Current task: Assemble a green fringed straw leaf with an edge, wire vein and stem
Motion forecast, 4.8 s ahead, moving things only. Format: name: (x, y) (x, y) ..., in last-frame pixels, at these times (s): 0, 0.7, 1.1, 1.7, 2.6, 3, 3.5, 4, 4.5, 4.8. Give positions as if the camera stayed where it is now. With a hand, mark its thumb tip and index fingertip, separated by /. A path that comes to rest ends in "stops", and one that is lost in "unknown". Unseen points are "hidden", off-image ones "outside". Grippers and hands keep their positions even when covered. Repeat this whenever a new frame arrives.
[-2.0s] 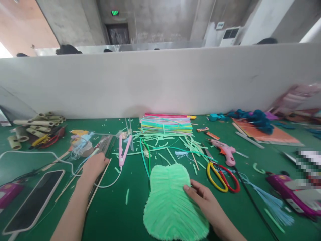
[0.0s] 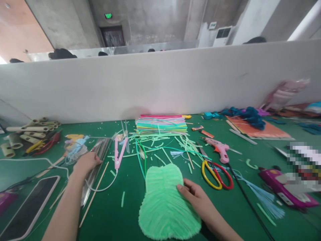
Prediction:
dark green floral wire: hidden hidden hidden hidden (93, 136) (157, 178) (150, 196) (150, 198) stops
left hand: (102, 162)/(97, 165) (105, 162)/(103, 164) (105, 161)/(104, 161) (108, 161)/(103, 161) (94, 141)/(94, 140) (148, 180)/(145, 186) (106, 155)/(105, 157) (102, 155)/(101, 158) (108, 156)/(105, 160) (108, 160)/(105, 157)
right hand: (178, 185)/(172, 185) (175, 185)/(176, 191) (175, 185)/(175, 191) (175, 185)/(175, 191) (179, 180)/(180, 169) (159, 160)/(152, 164) (158, 161)/(154, 166) (157, 163)/(154, 169) (156, 165)/(153, 171) (156, 166)/(152, 171)

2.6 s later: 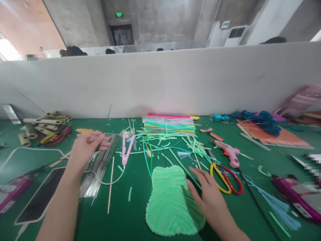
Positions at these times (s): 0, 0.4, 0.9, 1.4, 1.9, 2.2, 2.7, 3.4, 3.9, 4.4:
dark green floral wire: (104, 131) (167, 176) (159, 192) (158, 195) (158, 195) (158, 196) (151, 193) (153, 150) (152, 146) (149, 150)
dark green floral wire: hidden hidden hidden hidden hidden hidden (109, 126) (145, 134) (149, 142) (147, 147)
left hand: (106, 135)/(105, 134) (158, 177)/(154, 183) (114, 150)/(113, 152) (110, 149)/(109, 153) (115, 151)/(112, 154) (115, 155)/(113, 152) (108, 137)/(107, 137) (143, 151)/(144, 153) (150, 162)/(152, 164) (151, 169)/(157, 175)
right hand: (188, 180)/(188, 169) (170, 158)/(162, 162) (168, 160)/(162, 164) (166, 162)/(162, 167) (165, 163)/(161, 169) (164, 164)/(160, 169) (163, 161)/(155, 167) (144, 149)/(146, 160) (141, 143)/(145, 154) (144, 153)/(146, 160)

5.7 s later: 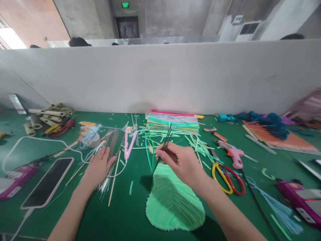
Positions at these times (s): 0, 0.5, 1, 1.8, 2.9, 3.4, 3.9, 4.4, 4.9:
dark green floral wire: (162, 149) (162, 149) (164, 149) (198, 134) (182, 142) (146, 148) (145, 150) (145, 151) (147, 151)
dark green floral wire: (163, 147) (163, 148) (165, 148) (200, 133) (183, 143) (147, 148) (146, 150) (146, 152) (147, 152)
bundle of silver wires: (107, 159) (108, 160) (107, 160) (102, 157) (106, 156) (99, 162) (100, 166) stops
left hand: (114, 158)/(109, 148) (118, 164)/(114, 151) (108, 158)/(103, 150) (127, 152)/(125, 147) (117, 167)/(111, 159) (112, 201)/(110, 181) (106, 205)/(105, 186) (96, 200)/(91, 184) (110, 207)/(106, 187)
right hand: (159, 150)/(157, 154) (159, 151)/(159, 154) (161, 151)/(158, 154) (193, 134)/(190, 137) (173, 145)/(173, 142) (138, 154)/(139, 151) (137, 155)/(139, 153) (138, 156)/(139, 154) (137, 157)/(141, 156)

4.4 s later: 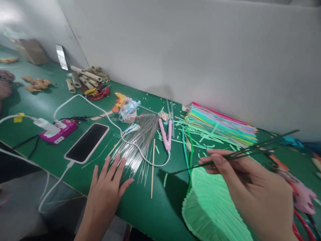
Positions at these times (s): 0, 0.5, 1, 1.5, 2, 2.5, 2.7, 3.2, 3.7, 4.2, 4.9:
dark green floral wire: (231, 155) (239, 158) (229, 176) (229, 176) (256, 166) (317, 166) outside (298, 159) outside (317, 160) (231, 194)
dark green floral wire: (232, 157) (241, 159) (231, 178) (231, 176) (257, 167) (318, 167) outside (299, 159) outside (319, 161) (230, 193)
left hand: (130, 178)/(126, 159) (143, 190)/(141, 168) (189, 195)/(192, 177) (210, 195)/(214, 201) (242, 175)/(236, 172) (287, 176)/(273, 179) (292, 175)/(278, 179) (285, 172)/(268, 173) (279, 178)/(259, 178) (260, 187)/(245, 186) (236, 184)/(220, 186)
right hand: (216, 158)/(210, 153) (219, 160)/(213, 157) (212, 180)/(203, 175) (245, 184)/(218, 172) (290, 150)/(265, 152) outside outside outside outside outside (229, 142)/(231, 146)

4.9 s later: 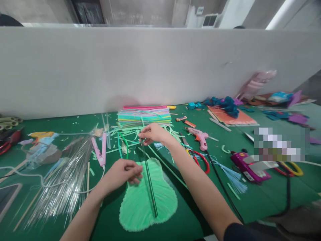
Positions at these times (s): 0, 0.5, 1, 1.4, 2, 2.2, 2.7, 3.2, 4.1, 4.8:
dark green floral wire: (149, 175) (148, 184) (147, 181) stops
dark green floral wire: (148, 175) (149, 184) (147, 181) stops
left hand: (143, 168)/(140, 175) (145, 182)/(142, 180) (157, 224)/(149, 205) (159, 233)/(150, 207) (154, 229)/(148, 209) (154, 229)/(148, 208) (154, 231)/(149, 208) (154, 227)/(151, 201) (155, 229)/(150, 203) (157, 232)/(149, 206)
right hand: (138, 136)/(140, 138) (140, 147)/(142, 147) (139, 148)/(143, 149) (139, 148)/(142, 149) (138, 147)/(142, 148) (141, 139)/(142, 143) (141, 142)/(140, 141) (138, 144)/(138, 142) (137, 145)/(138, 141) (140, 140)/(140, 145)

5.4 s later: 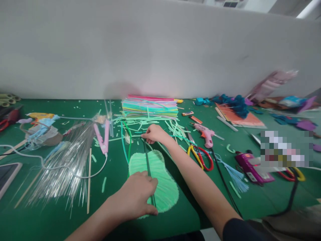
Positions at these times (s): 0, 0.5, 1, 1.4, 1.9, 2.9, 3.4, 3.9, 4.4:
dark green floral wire: (149, 171) (149, 171) (149, 170) (150, 174) (147, 171) (179, 133) (175, 134) (175, 140) (177, 143)
dark green floral wire: (149, 171) (150, 171) (150, 170) (148, 174) (149, 171) (148, 173) (143, 167) (61, 160) hidden
left hand: (158, 218)/(151, 195) (158, 219)/(151, 196) (162, 205)/(150, 195) (145, 151)/(145, 154) (154, 160)/(147, 163) (147, 153)/(144, 157) (144, 143)/(141, 146) (79, 128)/(75, 138) (156, 150)/(156, 156)
right hand: (141, 137)/(147, 141) (144, 141)/(148, 144) (144, 140)/(147, 142) (141, 132)/(144, 134) (152, 116)/(155, 118) (176, 92)/(177, 96) (171, 93)/(172, 97) (169, 94)/(169, 100) (172, 106)/(172, 108)

